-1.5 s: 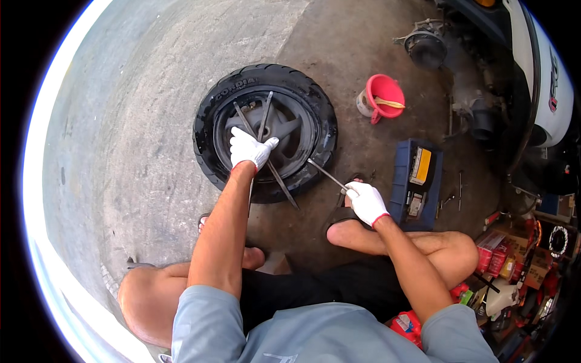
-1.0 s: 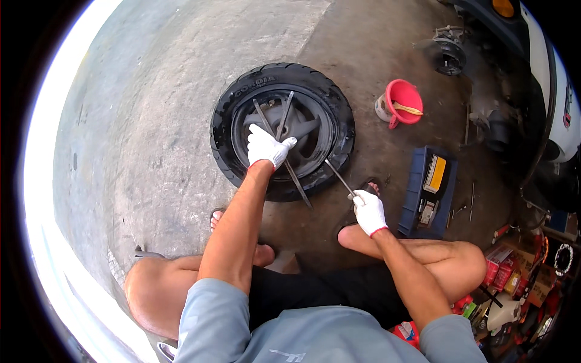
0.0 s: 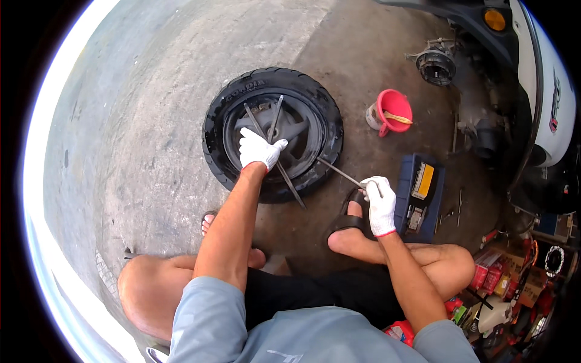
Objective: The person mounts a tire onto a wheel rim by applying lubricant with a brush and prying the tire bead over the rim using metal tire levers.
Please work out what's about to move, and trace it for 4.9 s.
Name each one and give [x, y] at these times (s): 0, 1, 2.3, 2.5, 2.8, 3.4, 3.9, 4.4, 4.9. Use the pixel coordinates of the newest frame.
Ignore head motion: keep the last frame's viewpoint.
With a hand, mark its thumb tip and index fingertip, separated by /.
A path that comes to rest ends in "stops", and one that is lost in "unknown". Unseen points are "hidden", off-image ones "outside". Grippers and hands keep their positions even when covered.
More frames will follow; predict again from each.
metal tire lever: [273, 156] [273, 154] [277, 147] [274, 148] [267, 159] [225, 163] [210, 165] [211, 158] [248, 164]
metal tire lever: [268, 148] [269, 147] [278, 140] [274, 141] [262, 150] [223, 160] [209, 161] [211, 153] [247, 159]
metal tire lever: [347, 177] [299, 128] hidden hidden [257, 135] hidden hidden [244, 151] [349, 140]
left hand: [285, 142]/[242, 131] [286, 140]/[241, 129] [277, 137]/[260, 131] [272, 134]/[260, 132] [267, 135]/[257, 136] [222, 137]/[216, 139] [209, 140]/[203, 146] [209, 134]/[206, 138] [255, 133]/[257, 138]
right hand: [370, 182]/[365, 180] [291, 111]/[288, 114] [245, 152]/[243, 141] [249, 149]/[245, 140] [253, 138]/[249, 131] [249, 135]/[248, 132] [226, 156]/[228, 156] [242, 150]/[239, 145] [391, 138]/[385, 133]

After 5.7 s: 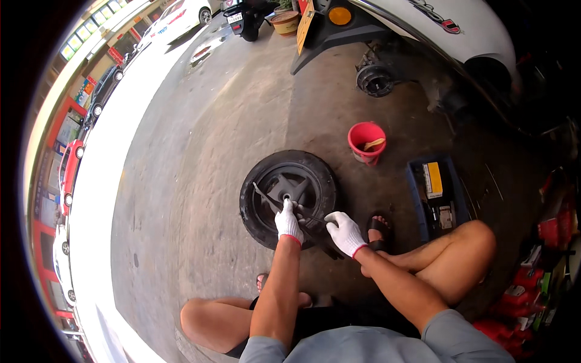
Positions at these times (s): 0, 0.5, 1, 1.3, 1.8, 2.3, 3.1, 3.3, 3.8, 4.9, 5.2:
metal tire lever: [290, 221] [309, 210] [354, 173] [355, 173] [353, 171] [355, 181] stops
metal tire lever: [290, 218] [309, 206] [356, 171] [358, 171] [356, 169] [357, 178] stops
metal tire lever: [313, 219] [312, 210] [356, 169] [357, 170] [355, 167] [358, 176] stops
left hand: [287, 198]/[295, 203] [304, 191]/[309, 195] [339, 200]/[339, 195] [331, 205]/[331, 201] [325, 204]/[326, 202] [270, 172]/[267, 170] [247, 200]/[249, 198] [250, 192]/[250, 188] [271, 180]/[271, 177] [317, 98]/[322, 94] [379, 30]/[381, 36]
right hand: [330, 223]/[330, 217] [324, 231]/[331, 223] [356, 184]/[365, 181] [359, 182]/[366, 177] [363, 184]/[369, 177] [371, 183]/[376, 180] [415, 299]/[418, 289] [394, 312]/[401, 297] [395, 303]/[398, 294] [397, 302]/[403, 294] [403, 293]/[405, 288]

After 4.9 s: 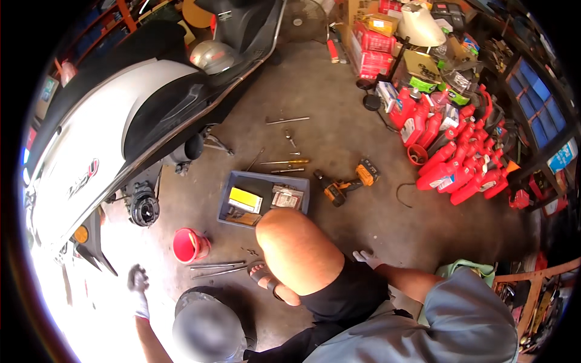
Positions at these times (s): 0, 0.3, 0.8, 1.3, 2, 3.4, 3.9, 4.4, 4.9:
dark hammer: hidden hidden hidden hidden hidden [493, 229] [375, 218] [369, 228] [363, 238]
left hand: [133, 279]/[132, 272] [93, 206]/[101, 199] [134, 200]/[141, 200] unknown
right hand: [350, 269]/[345, 260] [339, 264]/[337, 258] [445, 230]/[443, 221] [506, 293]/[504, 297] [498, 298]/[495, 303] [504, 234]/[500, 233] [384, 227]/[385, 233] [384, 250]/[388, 250] [333, 243]/[337, 245]

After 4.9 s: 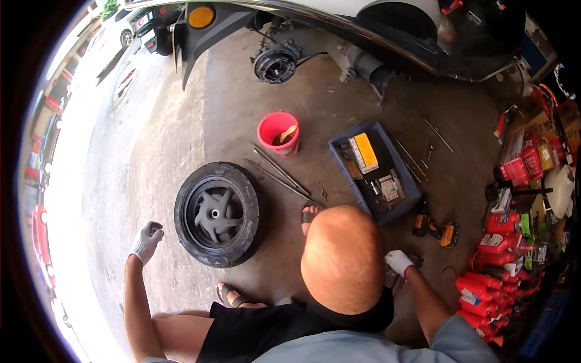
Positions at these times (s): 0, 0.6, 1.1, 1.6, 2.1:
metal tire lever: [283, 169] [278, 164] [277, 163] [297, 170] [371, 202]
left hand: [162, 231]/[161, 228] [149, 260]/[149, 258] [151, 263]/[152, 262] [164, 248]/[163, 243] [167, 246]/[168, 241]
right hand: [385, 258]/[385, 262] [300, 194]/[304, 189] [301, 183]/[305, 179] [332, 199]/[329, 202] [379, 233]/[379, 230]

